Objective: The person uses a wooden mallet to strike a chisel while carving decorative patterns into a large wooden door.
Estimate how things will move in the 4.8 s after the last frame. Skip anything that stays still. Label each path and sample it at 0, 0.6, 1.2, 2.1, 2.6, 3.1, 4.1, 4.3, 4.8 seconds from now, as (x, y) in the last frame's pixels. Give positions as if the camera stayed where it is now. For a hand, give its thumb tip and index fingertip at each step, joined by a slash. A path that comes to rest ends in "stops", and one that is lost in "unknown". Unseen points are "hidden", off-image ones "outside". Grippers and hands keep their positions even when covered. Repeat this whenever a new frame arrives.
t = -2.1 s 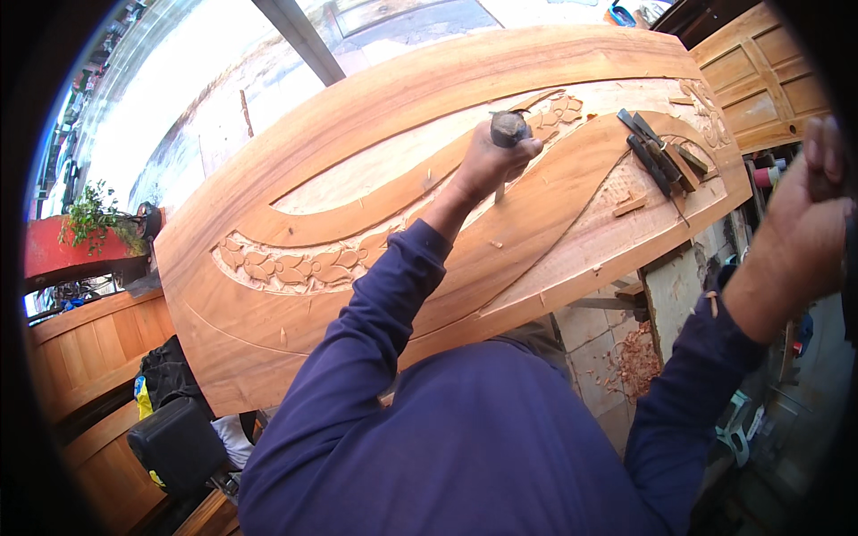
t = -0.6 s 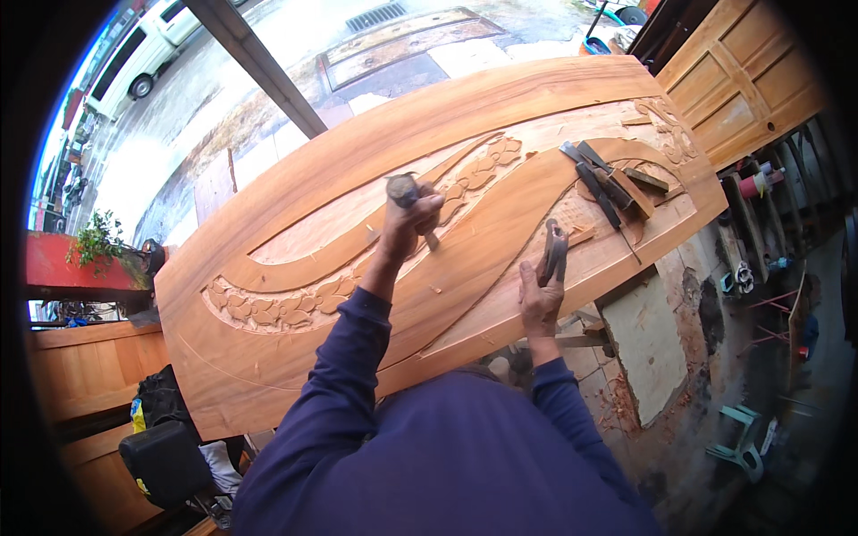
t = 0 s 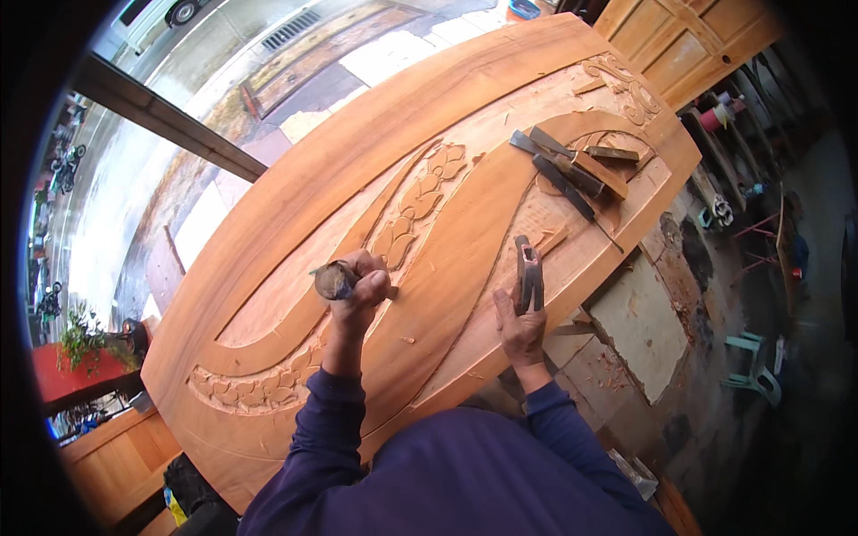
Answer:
chisel with worn dark handle: (341, 283) (347, 256) (367, 243) (368, 229) (350, 243) (350, 260) (345, 259) (346, 272) (366, 208)
claw hammer: (528, 277) (526, 271) (536, 251) (554, 324) (580, 319) (351, 267) (345, 274) (344, 276) (473, 219)
left hand: (379, 274)/(363, 285) (375, 248)/(363, 258) (399, 243)/(381, 246) (401, 223)/(388, 241) (382, 241)/(373, 258) (380, 258)/(373, 268) (373, 258)/(367, 273) (381, 265)/(374, 272) (396, 211)/(385, 232)
right hand: (500, 292)/(531, 260) (500, 282)/(528, 245) (508, 270)/(523, 245) (519, 334)/(564, 295) (537, 329)/(569, 295) (403, 246)/(337, 219) unknown

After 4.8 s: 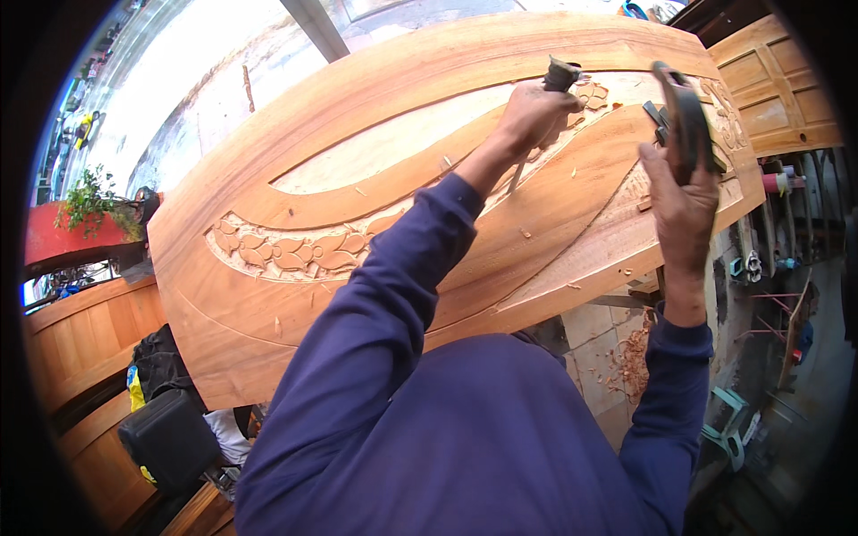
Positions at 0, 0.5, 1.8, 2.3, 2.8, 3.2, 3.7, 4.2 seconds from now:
chisel with worn dark handle: (552, 88) (509, 124) (481, 135) (476, 167) (491, 133) (531, 110) (508, 132) (521, 148)
claw hammer: (685, 127) hidden (618, 240) (613, 258) (622, 234) (627, 237) (708, 215) (626, 116)
left hand: (580, 103)/(561, 116) (548, 131)/(530, 144) (519, 135)/(493, 148) (523, 166)/(494, 179) (530, 138)/(512, 147) (565, 122)/(540, 130) (546, 140)/(520, 155) (557, 168)/(537, 166)

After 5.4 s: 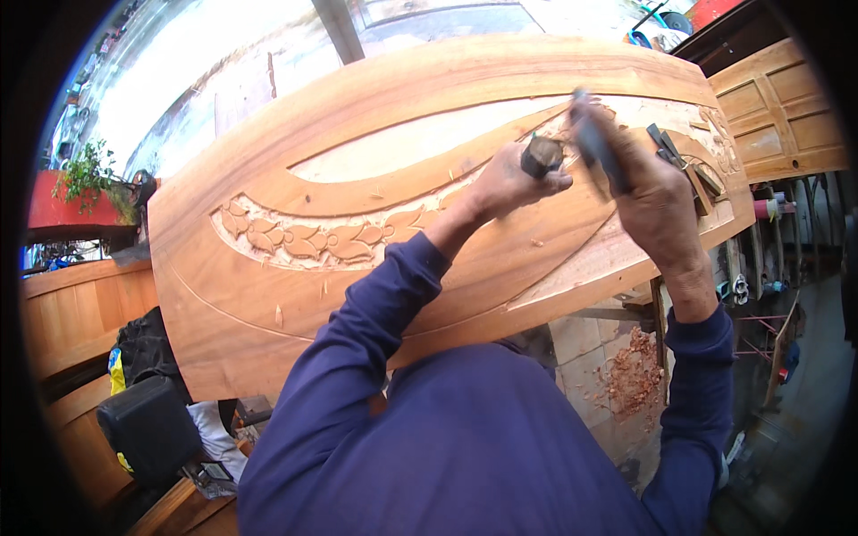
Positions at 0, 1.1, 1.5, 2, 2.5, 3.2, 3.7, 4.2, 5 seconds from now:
chisel with worn dark handle: (538, 163) (513, 156) (524, 166) (525, 147) (505, 165) (559, 149) (510, 164) (496, 176) (487, 171)
claw hammer: (601, 147) (779, 149) (620, 149) (696, 200) (840, 222) (630, 162) (758, 160) (539, 160) (763, 161)
left hand: (566, 181)/(553, 179) (548, 165)/(526, 174) (557, 183)/(536, 189) (562, 158)/(538, 170) (540, 178)/(523, 185) (578, 174)/(558, 174) (547, 177)/(524, 190) (532, 191)/(520, 190) (527, 179)/(506, 187)
right hand: (605, 164)/(598, 114) (683, 113)/(697, 102) (586, 173)/(579, 112) (659, 208)/(666, 203) unknown

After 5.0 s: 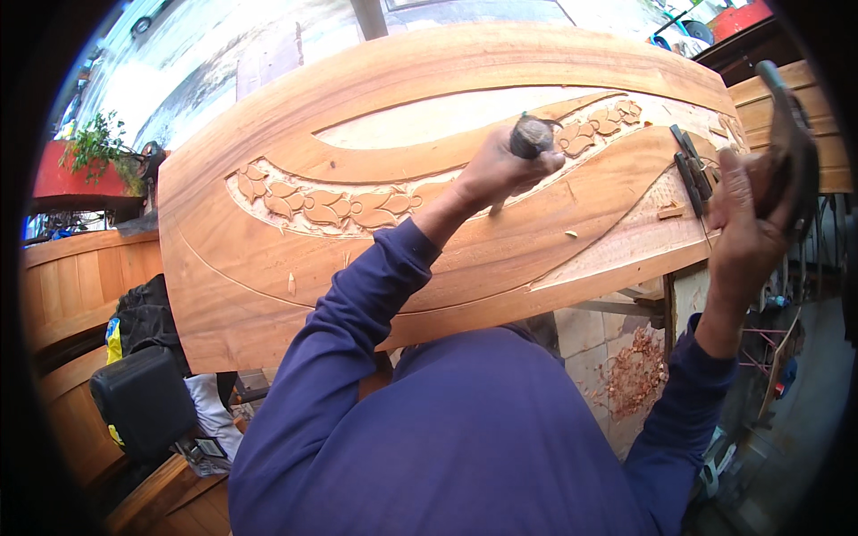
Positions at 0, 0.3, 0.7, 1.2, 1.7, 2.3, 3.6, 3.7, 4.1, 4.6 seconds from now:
chisel with worn dark handle: (527, 146) (524, 148) (525, 158) (536, 145) (510, 153) (506, 165) (500, 168) (493, 164) (474, 150) (485, 157)
claw hammer: (786, 158) hidden (650, 139) (719, 196) (664, 192) (598, 191) (647, 220) (642, 218) stops
left hand: (566, 158)/(544, 164) (562, 162)/(541, 166) (562, 180)/(539, 177) (577, 161)/(554, 165) (545, 171)/(522, 175) (543, 186)/(518, 182) (538, 168)/(517, 176) (527, 151)/(514, 162) (511, 139)/(506, 154) (528, 152)/(513, 171)

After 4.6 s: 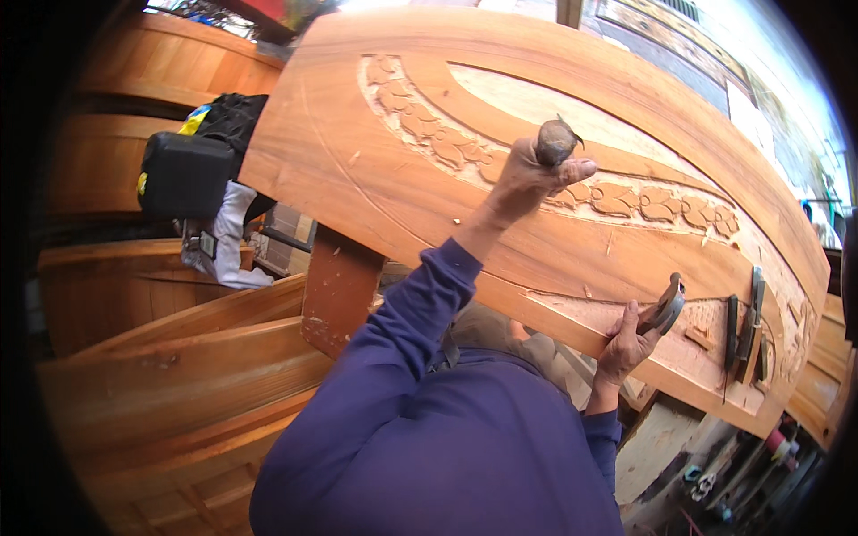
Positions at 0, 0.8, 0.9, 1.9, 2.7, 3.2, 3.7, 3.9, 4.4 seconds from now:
chisel with worn dark handle: (552, 150) (452, 94) (451, 96) (492, 117) (461, 108) (488, 112) (491, 116) (497, 129) (479, 115)
claw hammer: (664, 308) (672, 314) (672, 314) (685, 283) (581, 113) (695, 131) hidden (538, 75) (645, 115)
left hand: (591, 169)/(570, 177) (493, 90)/(476, 110) (491, 90)/(473, 110) (530, 121)/(509, 138) (494, 104)/(478, 122) (526, 114)/(505, 126) (531, 121)/(512, 131) (532, 132)/(516, 146) (514, 113)/(493, 130)
right hand: (637, 301)/(680, 289) (645, 304)/(680, 295) (645, 305)/(680, 295) (661, 280)/(699, 263) (579, 145)/(576, 79) (651, 160)/(685, 108) outside (549, 96)/(533, 65) (620, 148)/(639, 84)

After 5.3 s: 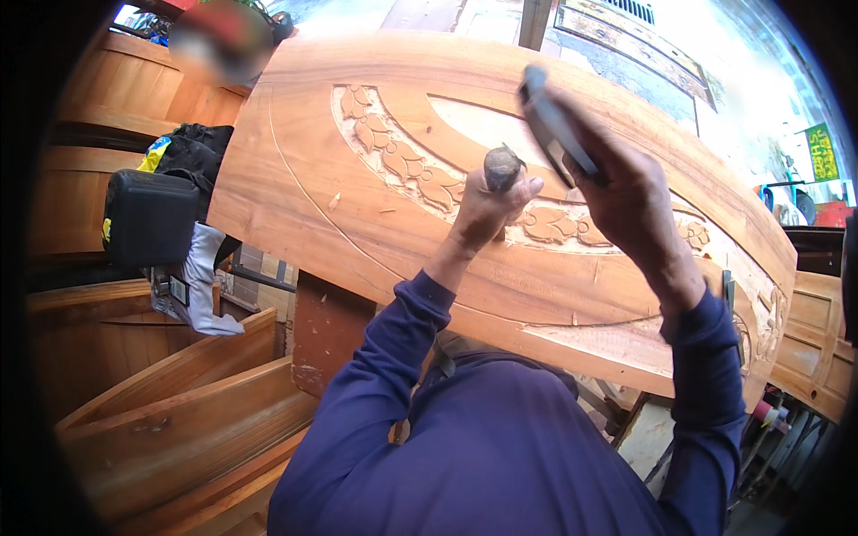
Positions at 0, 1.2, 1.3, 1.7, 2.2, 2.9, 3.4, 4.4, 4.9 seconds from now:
chisel with worn dark handle: (500, 180) (505, 180) (507, 187) (457, 167) (512, 170) (512, 165) (526, 184) (555, 193) (377, 201)
claw hammer: (560, 131) (627, 181) (533, 166) (613, 177) (687, 186) (747, 169) (720, 166) (627, 284) (626, 320)
left hand: (541, 181)/(522, 188) (542, 181)/(521, 190) (549, 189)/(528, 198) (489, 152)/(472, 174) (548, 173)/(528, 186) (550, 170)/(533, 180) (557, 190)/(543, 206) (576, 206)/(571, 206) (417, 193)/(407, 188)
right hand: (583, 170)/(535, 113) (608, 159)/(585, 126) (577, 175)/(537, 133) (604, 204)/(613, 146) (653, 213)/(687, 161) (700, 182)/(746, 139) (704, 132)/(696, 107) (614, 300)/(634, 266) (631, 334)/(646, 315)

